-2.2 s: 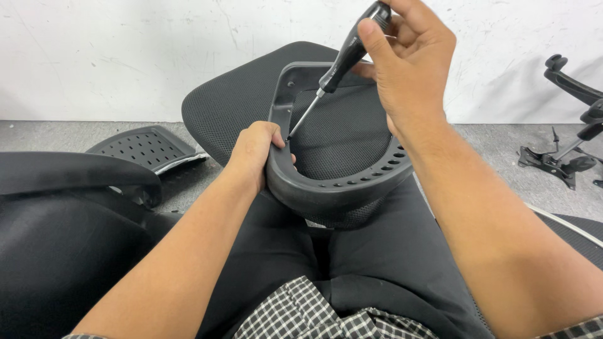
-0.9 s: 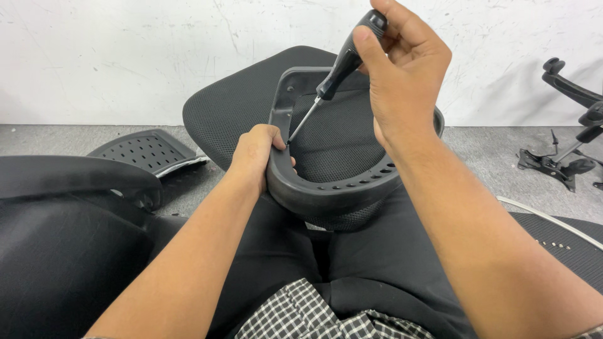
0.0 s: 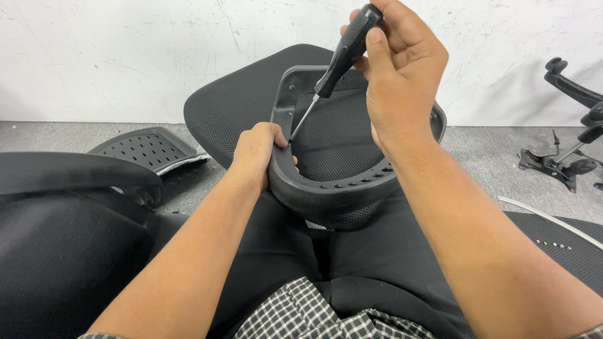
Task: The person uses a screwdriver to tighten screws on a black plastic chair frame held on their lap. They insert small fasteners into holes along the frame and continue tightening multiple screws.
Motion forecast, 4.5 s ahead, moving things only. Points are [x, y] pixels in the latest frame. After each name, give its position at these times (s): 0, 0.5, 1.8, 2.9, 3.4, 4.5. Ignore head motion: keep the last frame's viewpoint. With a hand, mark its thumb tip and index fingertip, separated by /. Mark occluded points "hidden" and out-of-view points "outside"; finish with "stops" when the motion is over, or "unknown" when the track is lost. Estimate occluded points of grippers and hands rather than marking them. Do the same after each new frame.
black-handled screwdriver: [338, 69] [331, 66] [328, 68] [325, 69] [323, 69] [329, 78]
right hand: [371, 35]/[368, 7] [354, 35]/[355, 7] [351, 36]/[351, 4] [334, 29]/outside [325, 30]/outside [331, 44]/[345, 13]

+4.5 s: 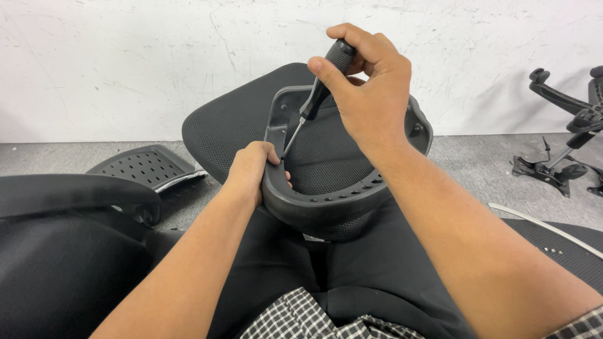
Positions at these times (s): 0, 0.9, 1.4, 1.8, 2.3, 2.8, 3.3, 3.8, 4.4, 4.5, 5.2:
black-handled screwdriver: [317, 96] [310, 92] [307, 92] [307, 90] [310, 91] [308, 92] [321, 93] [322, 94] [310, 92] [317, 91] [362, 115]
right hand: [317, 65]/[329, 37] [309, 54]/[314, 26] [301, 58]/[309, 27] [310, 56]/[309, 23] [317, 58]/[314, 20] [309, 53]/[309, 21] [343, 54]/[332, 23] [344, 63]/[339, 23] [315, 59]/[315, 28] [326, 55]/[325, 27] [384, 88]/[395, 73]

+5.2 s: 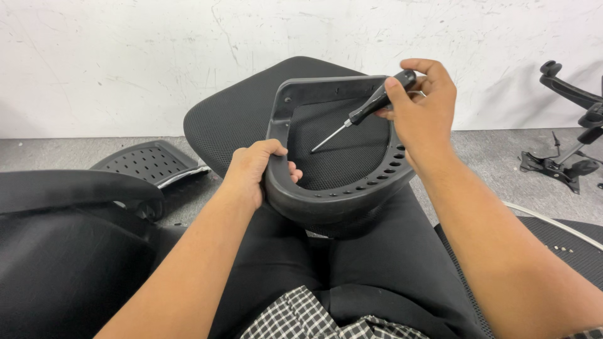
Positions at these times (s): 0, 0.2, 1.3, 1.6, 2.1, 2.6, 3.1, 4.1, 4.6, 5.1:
black-handled screwdriver: [367, 108] [369, 109] [376, 121] [368, 122] [355, 141] [355, 143] [349, 147] [343, 146] [344, 126] [333, 143]
black plastic chair frame: [336, 201] [339, 201] [334, 189] [332, 175] [332, 177] [332, 179] [329, 177] [333, 177] [344, 178] [334, 181]
left hand: [281, 150]/[285, 157] [285, 148]/[289, 155] [278, 143]/[281, 147] [275, 127]/[279, 131] [269, 119]/[271, 133] [262, 131]/[273, 152] [260, 133]/[273, 150] [271, 145]/[282, 146] [270, 145]/[279, 132] [271, 152]/[275, 136]
right hand: [390, 81]/[402, 65] [394, 82]/[412, 66] [366, 123]/[374, 113] [358, 130]/[365, 115] [343, 151]/[342, 135] [342, 151]/[341, 136] [331, 155]/[337, 141] [328, 160]/[331, 145] [351, 125]/[357, 115] [329, 154]/[333, 140]

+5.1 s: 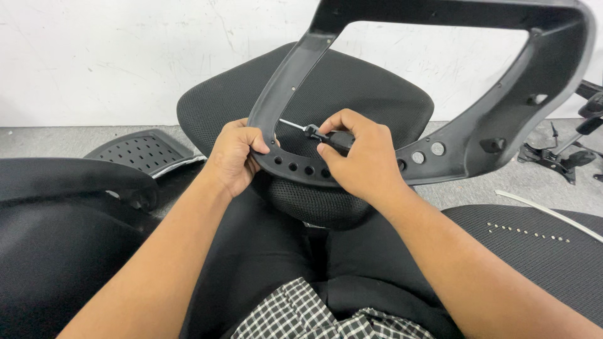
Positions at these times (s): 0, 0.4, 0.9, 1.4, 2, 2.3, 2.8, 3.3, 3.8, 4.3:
black-handled screwdriver: [326, 137] [312, 142] [298, 139] [297, 134] [301, 126] [300, 126] [301, 126] [294, 137] [296, 125] [295, 126]
black plastic chair frame: [328, 175] [321, 177] [338, 182] [338, 186] [338, 188] [337, 188] [334, 186] [335, 187] [333, 184] [330, 183]
left hand: [264, 146]/[267, 130] [264, 145]/[271, 132] [268, 148]/[277, 129] [271, 147]/[280, 127] [279, 151]/[284, 133] [281, 150]/[284, 138] [279, 153]/[286, 134] [277, 154]/[283, 131] [279, 149]/[285, 135] [276, 151]/[283, 136]
right hand: [322, 148]/[326, 134] [308, 153]/[302, 149] [297, 155]/[300, 170] [288, 158]/[287, 156] [286, 146]/[285, 144] [288, 147]/[286, 145] [283, 147]/[281, 140] [280, 152]/[286, 160] [281, 149]/[283, 147] [285, 153]/[283, 148]

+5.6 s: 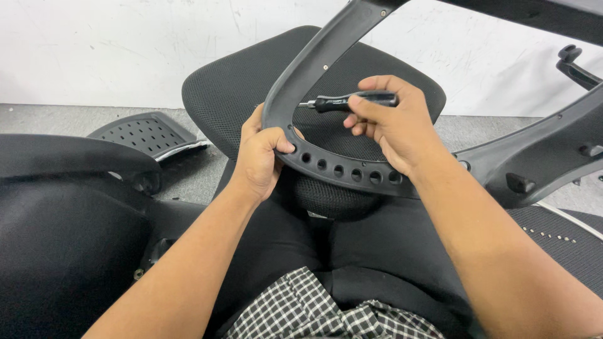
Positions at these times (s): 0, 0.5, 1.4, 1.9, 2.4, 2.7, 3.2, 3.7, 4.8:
black-handled screwdriver: [337, 103] [373, 95] [383, 95] [399, 97] [343, 127] [336, 130] [328, 68] stops
black plastic chair frame: [356, 175] [358, 173] [358, 172] [357, 170] [359, 172] [357, 170] [360, 170] [356, 174] [341, 184]
left hand: [286, 143]/[292, 105] [285, 140]/[294, 94] [288, 137]/[293, 116] [286, 138]/[288, 123] [288, 138]/[290, 123] [287, 138]/[290, 123] [288, 138]/[289, 124] [285, 139]/[287, 125] [281, 133]/[285, 116]
right hand: [355, 98]/[359, 87] [403, 66]/[403, 80] [415, 61]/[410, 81] [421, 57]/[425, 62] [362, 135]/[354, 125] [360, 135]/[355, 120] [373, 164]/[392, 173] [363, 166]/[362, 166] [297, 144]/[290, 146]

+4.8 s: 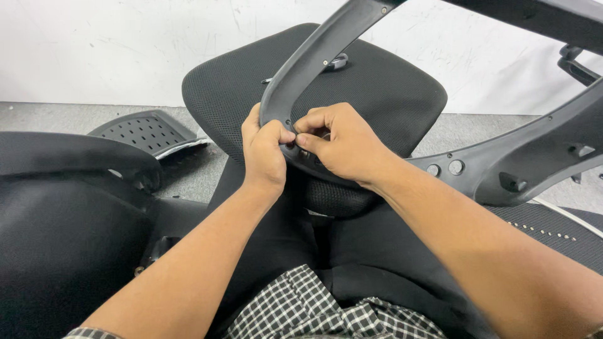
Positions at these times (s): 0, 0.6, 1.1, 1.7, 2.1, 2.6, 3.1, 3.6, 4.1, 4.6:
black plastic chair frame: [343, 182] [342, 176] [343, 170] [347, 171] [346, 172] [340, 166] [336, 164] [346, 162] stops
left hand: [283, 131]/[287, 114] [283, 125]/[286, 108] [281, 128]/[284, 104] [279, 137]/[283, 96] [279, 134]/[283, 97] [286, 123]/[279, 116] [279, 118]/[288, 134] [255, 111]/[257, 130] [272, 98]/[270, 101] [470, 153]/[463, 152]
right hand: [298, 141]/[292, 143] [293, 134]/[286, 130] [295, 133]/[278, 120] [289, 131]/[274, 112] [289, 132]/[287, 131] [291, 130]/[285, 133] [285, 125]/[290, 128] [261, 111]/[263, 110] [343, 113]/[344, 110] [470, 136]/[468, 137]

